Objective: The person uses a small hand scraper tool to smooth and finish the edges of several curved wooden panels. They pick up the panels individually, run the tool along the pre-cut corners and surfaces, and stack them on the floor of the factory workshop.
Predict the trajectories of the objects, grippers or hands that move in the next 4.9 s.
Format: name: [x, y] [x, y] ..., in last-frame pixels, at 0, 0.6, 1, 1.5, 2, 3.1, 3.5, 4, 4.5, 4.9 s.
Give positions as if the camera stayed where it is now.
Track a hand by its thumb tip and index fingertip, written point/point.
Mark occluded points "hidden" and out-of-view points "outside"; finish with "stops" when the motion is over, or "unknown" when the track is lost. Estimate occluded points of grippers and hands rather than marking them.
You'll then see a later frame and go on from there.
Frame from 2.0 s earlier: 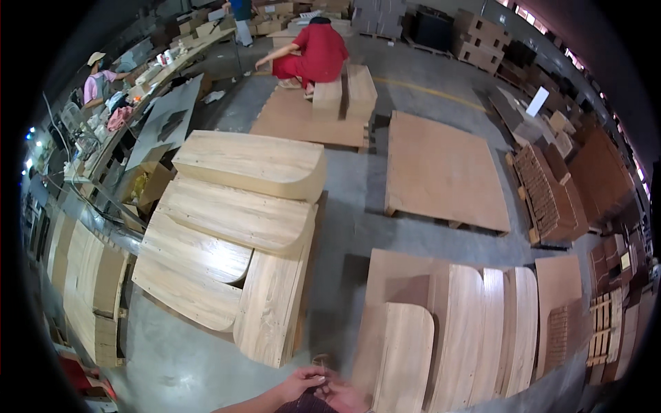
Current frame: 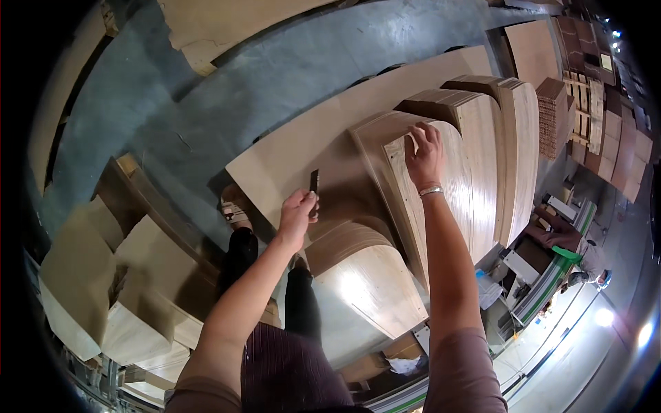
small dark metal scraper blade: [314, 184] [362, 158] [351, 137] [349, 140] [342, 138] [308, 221] [313, 218] [317, 218] [319, 215] [308, 224]
left hand: [311, 194]/[314, 200] [363, 168]/[362, 175] [349, 147]/[348, 150] [357, 149]/[355, 153] [342, 145]/[340, 150] [306, 230]/[306, 235] [312, 225]/[310, 229] [314, 225]/[313, 230] [315, 227]/[316, 232] [306, 233]/[306, 241]
right hand: [410, 136]/[410, 129] [400, 131]/[400, 133] [395, 131]/[394, 134] [401, 131]/[400, 133] [402, 133]/[401, 135] [356, 136]/[368, 131] [366, 129]/[374, 122] [366, 129]/[372, 129] [372, 134]/[379, 132] [413, 122]/[414, 121]

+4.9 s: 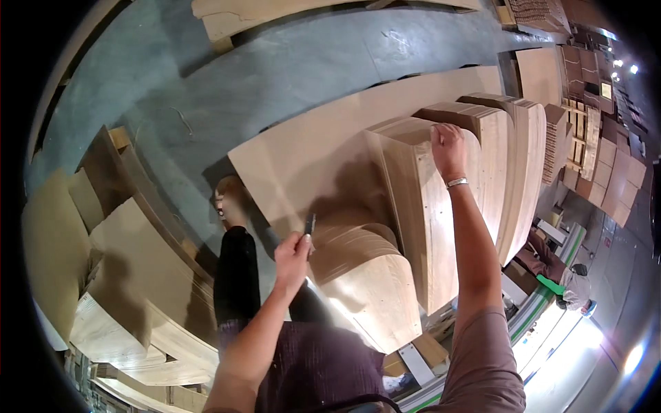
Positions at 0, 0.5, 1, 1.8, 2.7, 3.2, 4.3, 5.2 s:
small dark metal scraper blade: [310, 226] [365, 157] [370, 147] [363, 138] [352, 134] [357, 138] [373, 134] [354, 134]
left hand: [307, 236]/[305, 245] [362, 170]/[358, 174] [373, 157]/[370, 160] [368, 150]/[365, 152] [350, 144]/[348, 141] [363, 149]/[361, 148] [368, 138]/[365, 145] [354, 141]/[350, 142]
right hand: [431, 125]/[431, 125] [424, 128]/[422, 134] stops

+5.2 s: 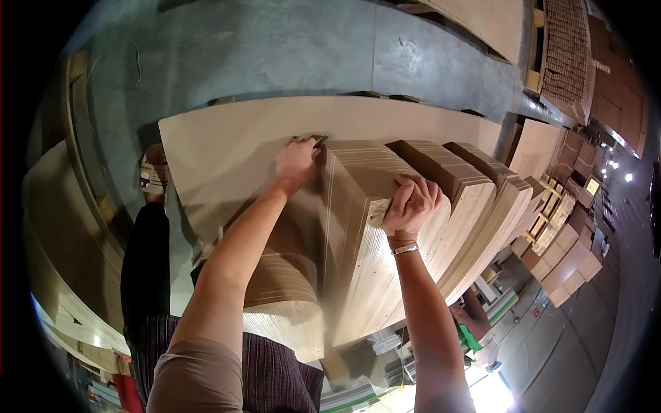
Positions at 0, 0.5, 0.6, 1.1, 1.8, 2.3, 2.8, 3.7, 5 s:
small dark metal scraper blade: [320, 142] [322, 156] [320, 143] [376, 216] [348, 170] [338, 160] [354, 181] [337, 166] [362, 181]
left hand: [316, 150]/[312, 150] [319, 158]/[317, 161] [313, 149]/[312, 153] [349, 202]/[345, 204] [336, 170]/[331, 171] [338, 173]/[330, 176] [345, 181]/[339, 185] [346, 178]/[337, 184] [352, 188]/[342, 195]

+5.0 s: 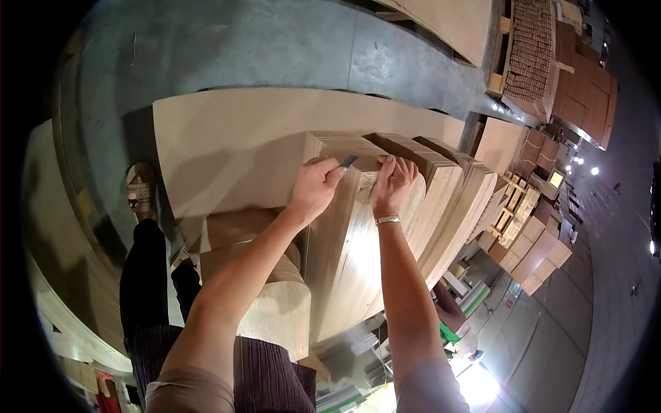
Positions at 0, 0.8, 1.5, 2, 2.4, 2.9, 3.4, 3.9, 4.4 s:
small dark metal scraper blade: [347, 163] [313, 175] [345, 162] [334, 160] [329, 155] [331, 156] [302, 136] [301, 133] [299, 129]
left hand: [338, 170]/[329, 177] [312, 179]/[302, 187] [336, 167]/[328, 171] [327, 162]/[319, 167] [331, 168]/[326, 173] [332, 165]/[327, 168] [303, 144]/[300, 146] [300, 143]/[294, 143] [299, 138]/[294, 141]
right hand: [384, 158]/[379, 161] [361, 170]/[363, 160] [383, 162]/[373, 164] stops

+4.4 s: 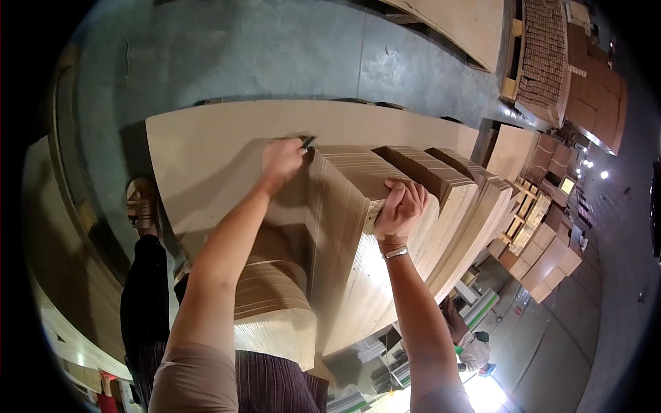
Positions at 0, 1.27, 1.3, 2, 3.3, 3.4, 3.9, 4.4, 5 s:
small dark metal scraper blade: [307, 142] [375, 226] [381, 231] [289, 345] [173, 319] [169, 310] [170, 307] [159, 317] [172, 308]
left hand: [306, 152]/[301, 155] [356, 216]/[348, 217] [356, 216]/[348, 218] [282, 350]/[275, 349] [172, 329]/[167, 324] [171, 321]/[166, 317] [173, 320]/[166, 322] [161, 327]/[159, 323] [172, 321]/[167, 324]
right hand: [399, 186]/[388, 186] [398, 186]/[389, 187] [398, 186]/[388, 187] [393, 183]/[388, 183] [338, 148]/[342, 149] [338, 147]/[343, 149] [333, 137]/[334, 141] [322, 139]/[324, 143] [367, 155]/[373, 166]

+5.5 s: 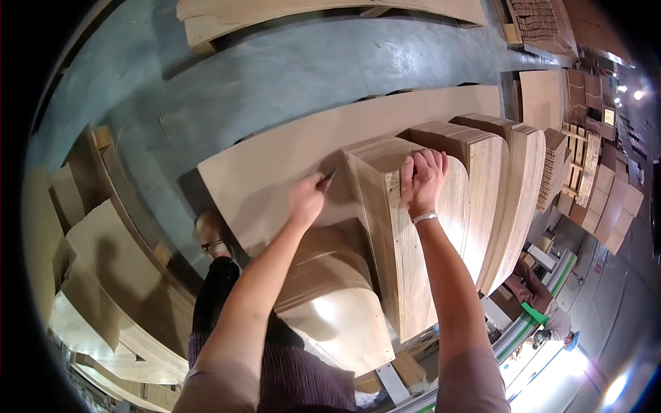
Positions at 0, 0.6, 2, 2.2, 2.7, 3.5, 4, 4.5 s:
small dark metal scraper blade: [328, 178] [353, 167] [167, 372] [137, 369] hidden hidden hidden hidden
left hand: [325, 183]/[320, 189] [348, 169]/[341, 171] [170, 383]/[161, 378] [143, 380]/[135, 374] unknown
right hand: [409, 158]/[411, 161] [408, 162]/[413, 166] [378, 370]/[382, 362] [383, 385]/[385, 379] [340, 405]/[337, 391] outside/[300, 403] [313, 394]/[305, 390] [263, 392]/[246, 373]

